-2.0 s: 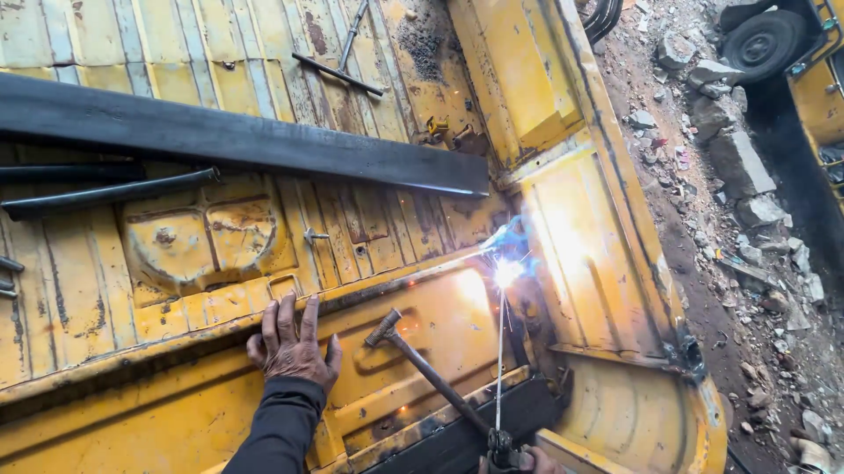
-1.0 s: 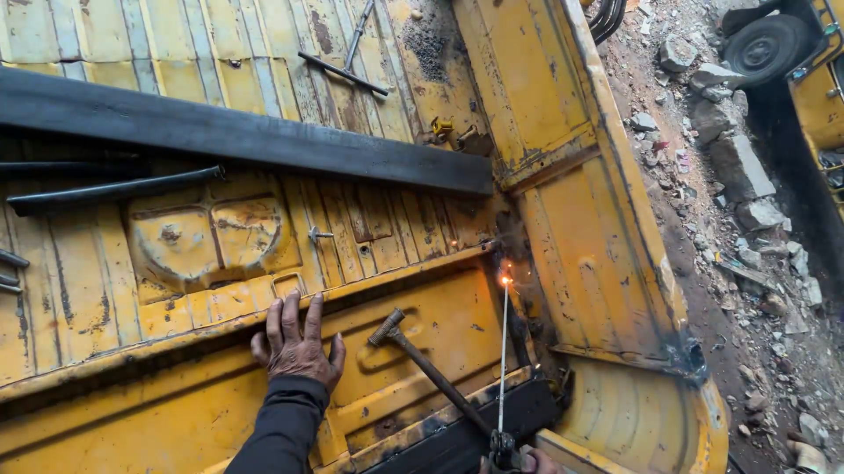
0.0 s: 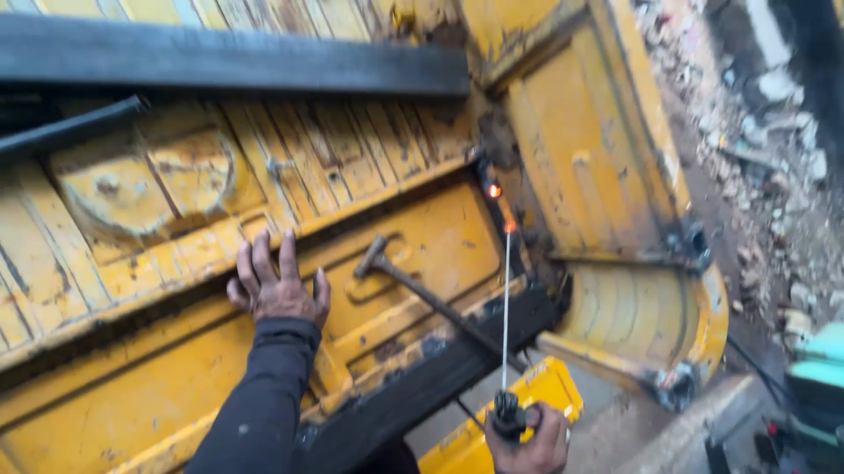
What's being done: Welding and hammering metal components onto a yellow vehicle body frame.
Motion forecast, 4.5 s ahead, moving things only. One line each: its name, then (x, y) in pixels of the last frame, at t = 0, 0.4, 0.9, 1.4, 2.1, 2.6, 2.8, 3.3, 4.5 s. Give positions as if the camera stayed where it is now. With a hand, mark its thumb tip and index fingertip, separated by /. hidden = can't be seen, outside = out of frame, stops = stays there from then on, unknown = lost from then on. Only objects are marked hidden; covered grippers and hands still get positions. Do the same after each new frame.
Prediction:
welding electrode holder with rod: (508, 416) (511, 418) (515, 422) (513, 422) (525, 425) (527, 456) (528, 466) (528, 450) (511, 442)
left hand: (320, 273)/(288, 233) (320, 276)/(288, 234) (318, 277)/(287, 238) (317, 278)/(286, 237) (318, 276)/(289, 236) (321, 277)/(291, 238) (323, 277)/(289, 237) (322, 313)/(280, 243) (277, 273)/(300, 239)
right hand: (495, 409)/(533, 406) (494, 413)/(533, 407) (496, 418)/(541, 414) (492, 417)/(533, 415) (502, 421)/(553, 412) (512, 449)/(555, 445) (499, 455)/(552, 449) (511, 448)/(562, 441) (502, 441)/(542, 436)

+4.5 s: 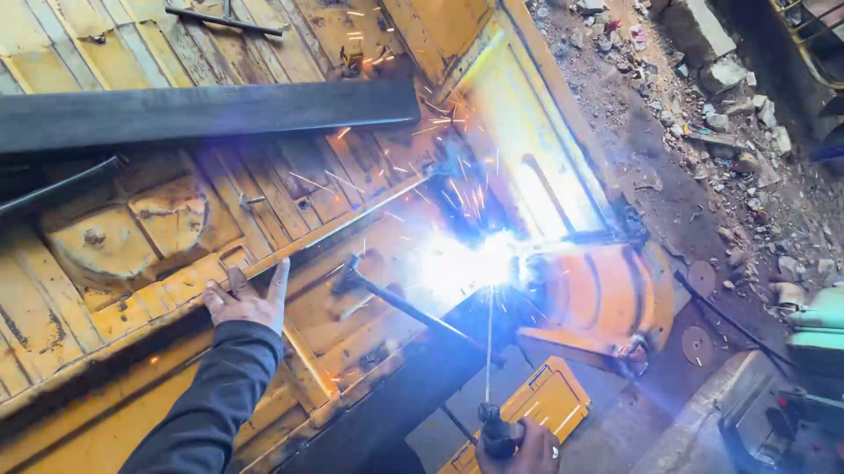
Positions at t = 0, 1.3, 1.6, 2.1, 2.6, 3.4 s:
left hand: (259, 300)/(278, 266) (295, 350)/(282, 260) (278, 326)/(279, 263) (268, 302)/(281, 265) (290, 346)/(283, 259) (279, 319)/(281, 263)

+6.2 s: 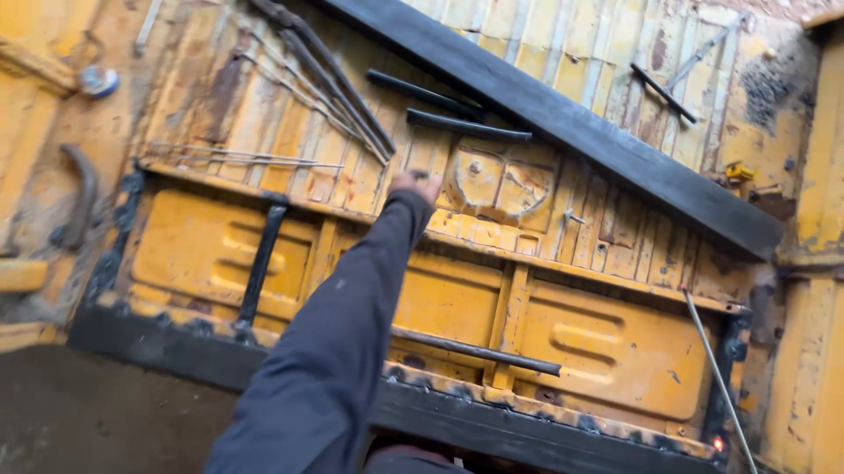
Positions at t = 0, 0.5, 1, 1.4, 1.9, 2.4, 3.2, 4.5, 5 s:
short black metal pipe: (468, 128) (446, 128) (478, 194) (555, 301) (566, 328) (590, 332) (570, 320) stops
left hand: (438, 177)/(421, 174) (439, 108)/(411, 137) (465, 182)/(458, 164) (568, 283)/(557, 264) (568, 307)/(547, 304) (592, 314)/(575, 301) (571, 324)/(554, 274) (574, 296)/(541, 277) (575, 297)/(542, 279)

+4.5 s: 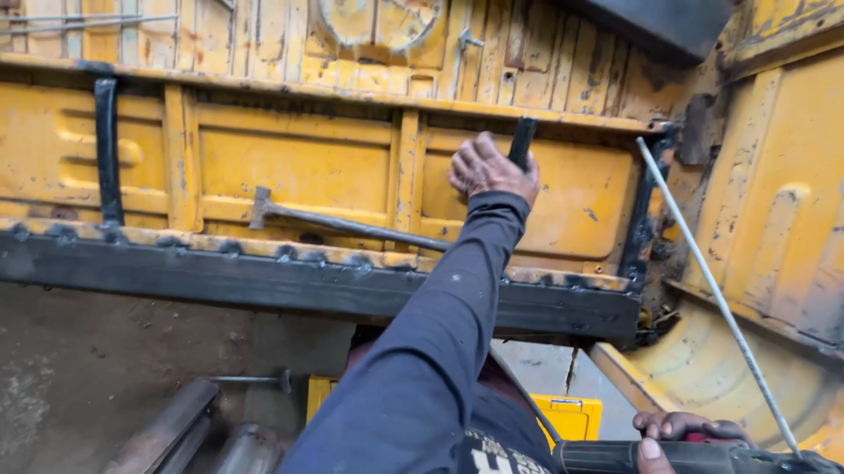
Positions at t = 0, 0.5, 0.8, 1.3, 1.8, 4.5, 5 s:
welding electrode holder with rod: (692, 459) (700, 453) (708, 468) (698, 471) (691, 472) outside outside
short black metal pipe: (513, 178) (513, 178) (512, 190) (499, 200) (512, 219) (483, 202) (483, 202)
left hand: (525, 156)/(485, 137) (527, 158)/(489, 141) (533, 151)/(506, 157) (502, 229)/(508, 195) (520, 278)/(511, 254) (334, 394)/(324, 380) (364, 397)/(355, 378)
right hand: (657, 435)/(705, 435) (651, 427)/(705, 423) (657, 443)/(725, 437) (655, 456)/(711, 450) (635, 457)/(697, 448) outside unknown

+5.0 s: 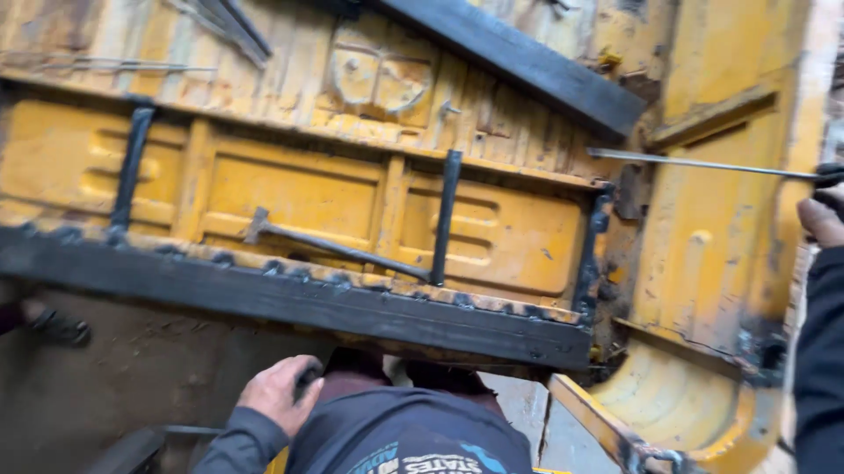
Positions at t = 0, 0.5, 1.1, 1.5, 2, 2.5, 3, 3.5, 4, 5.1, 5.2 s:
metal hammer: (340, 250) (340, 250) (340, 250) (327, 248) (471, 336) (553, 367) (513, 263) (522, 181) (529, 151) (562, 148) (590, 202)
short black metal pipe: (446, 217) (446, 217) (446, 217) (446, 217) (446, 217) (446, 213) (448, 216) (446, 213) (449, 218) (467, 230) (468, 219)
left hand: (316, 383)/(310, 365) (269, 329)/(263, 310) (336, 276)/(332, 236) (132, 119)/(133, 81) (287, 178)/(278, 163) (457, 218)/(437, 201) (458, 225)/(440, 212) (457, 222)/(439, 212) (457, 226)/(437, 221) (442, 226)/(428, 227) (463, 223)/(442, 222)

